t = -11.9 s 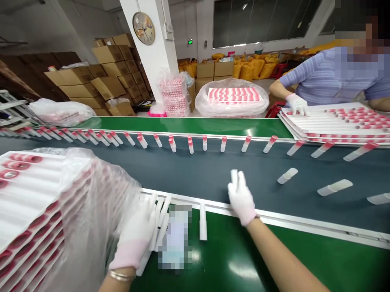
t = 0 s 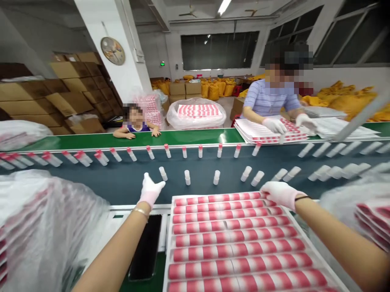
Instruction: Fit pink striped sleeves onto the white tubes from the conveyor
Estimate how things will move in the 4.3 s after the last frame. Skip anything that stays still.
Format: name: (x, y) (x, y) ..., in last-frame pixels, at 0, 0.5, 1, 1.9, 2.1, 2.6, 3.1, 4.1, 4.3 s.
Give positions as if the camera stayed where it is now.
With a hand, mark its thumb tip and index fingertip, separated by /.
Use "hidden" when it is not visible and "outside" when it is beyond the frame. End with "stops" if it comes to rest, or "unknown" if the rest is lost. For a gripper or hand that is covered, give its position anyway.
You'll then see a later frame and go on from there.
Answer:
white tray of pink sleeves: (235, 247) (202, 216) stops
white tube: (163, 173) (155, 172) (185, 196) (178, 202) (174, 201) (160, 186) (163, 173) (168, 158) (168, 158)
pink striped sleeve: (264, 195) (255, 176) (174, 178) (146, 180) (147, 181) (161, 180) (165, 166) (169, 153) (169, 153)
white tube: (188, 177) (188, 177) (188, 177) (188, 177) (188, 177) (188, 177) (166, 178) (159, 201) (170, 202)
pink striped sleeve: hidden hidden hidden hidden hidden hidden (183, 206) (180, 197) (184, 193)
left hand: (164, 181)/(148, 171) (165, 172)/(165, 175) (187, 206)/(198, 196) (189, 213)/(194, 221) (189, 214)/(194, 221) (182, 202)/(160, 178) (169, 180)/(158, 174) (157, 202)/(160, 198) (164, 205)/(168, 197)
right hand: (267, 196)/(265, 199) (256, 183)/(255, 179) (204, 195)/(194, 194) (185, 219)/(179, 213) (183, 215)/(186, 217) (190, 190)/(187, 188) unknown

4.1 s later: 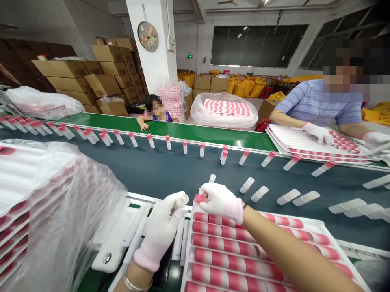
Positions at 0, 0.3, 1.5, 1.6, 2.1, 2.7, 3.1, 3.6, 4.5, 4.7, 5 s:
white tube: (182, 200) (194, 205) (210, 224) (208, 224) (214, 224) (223, 237) (212, 227) (215, 187) (217, 158) stops
pink striped sleeve: (200, 199) (210, 199) (205, 222) (204, 222) (212, 221) (220, 232) (215, 228) (217, 183) (218, 151) stops
white tube: (212, 179) (212, 179) (212, 179) (212, 179) (212, 179) (212, 179) (212, 179) (185, 171) (193, 198) (196, 201) (204, 203)
pink striped sleeve: hidden hidden hidden hidden hidden hidden hidden (216, 209) (215, 202) (218, 192) (217, 195)
left hand: (183, 204)/(186, 199) (192, 211)/(196, 201) (207, 225)/(211, 233) (206, 226)/(212, 218) (209, 226)/(216, 219) (211, 229)/(216, 232) (209, 225)/(194, 193) (188, 177)/(181, 169) (194, 202)/(197, 196) (196, 205)/(199, 196) (202, 211)/(208, 203)
right hand: (205, 204)/(205, 200) (210, 207)/(204, 187) (202, 226)/(201, 212) (204, 229)/(193, 211) (210, 224)/(200, 211) (214, 229)/(202, 214) (214, 220)/(204, 214) unknown

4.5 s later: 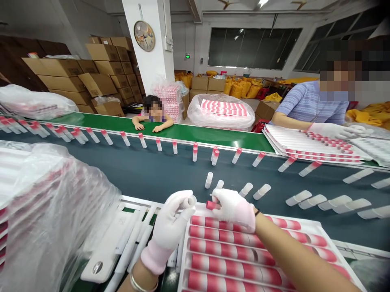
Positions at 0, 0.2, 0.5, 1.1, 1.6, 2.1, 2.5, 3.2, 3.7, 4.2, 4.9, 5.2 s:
white tube: (190, 202) (193, 205) (202, 207) (208, 238) (211, 253) (201, 236) (199, 240) (201, 198) (213, 155) (187, 154) stops
pink striped sleeve: (212, 205) (215, 195) (214, 199) (205, 231) (206, 246) (198, 230) (199, 231) (214, 188) (215, 148) (186, 147) stops
white tube: (209, 180) (209, 180) (209, 180) (209, 180) (209, 180) (209, 180) (209, 180) (209, 180) (182, 171) (175, 171) (200, 216) (204, 221)
pink striped sleeve: hidden hidden hidden hidden hidden hidden hidden hidden (226, 215) (227, 214) (212, 202) (209, 218)
left hand: (190, 206)/(193, 200) (192, 210)/(196, 200) (199, 215)/(205, 207) (202, 232)/(207, 231) (208, 250)/(215, 251) (204, 232)/(211, 235) (204, 234)/(212, 229) (193, 210)/(175, 177) (183, 182)/(182, 167) (177, 178)/(177, 172) (199, 215)/(205, 202) (204, 219)/(210, 218)
right hand: (216, 210)/(215, 204) (215, 199)/(210, 177) (214, 209)/(208, 193) (201, 242)/(196, 219) (202, 262)/(191, 243) (198, 240)/(190, 215) (201, 237)/(189, 218) (216, 189)/(211, 176) (216, 154)/(223, 141) (232, 205)/(234, 210) (217, 210)/(208, 194) (213, 222)/(199, 214)

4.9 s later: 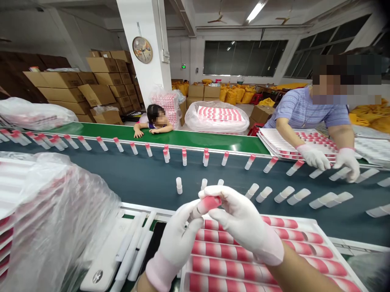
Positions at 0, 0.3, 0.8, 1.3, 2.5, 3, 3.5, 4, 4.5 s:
white tube: (196, 211) (200, 213) (213, 205) (208, 215) (212, 163) (207, 160) (200, 162) stops
pink striped sleeve: (210, 203) (206, 216) (206, 213) (205, 219) (214, 155) (208, 153) (201, 155) stops
white tube: (179, 186) (179, 186) (179, 186) (179, 186) (179, 186) (157, 167) (162, 196) (176, 217) (192, 222)
pink striped sleeve: hidden hidden hidden hidden (198, 225) (198, 225) (197, 225) (208, 197) (200, 221)
left hand: (198, 216)/(203, 203) (203, 219)/(208, 218) (202, 217)/(208, 219) (205, 224)/(211, 225) (163, 186)/(146, 174) (164, 178)/(162, 176) (171, 203)/(172, 194) (181, 218)/(185, 207) (196, 230)/(201, 232)
right hand: (213, 209)/(205, 194) (210, 218)/(196, 211) (200, 220)/(205, 213) (204, 232)/(198, 217) (214, 155)/(222, 144) (207, 155)/(211, 153) (196, 222)/(204, 225) (206, 201)/(201, 180) (200, 228)/(188, 215)

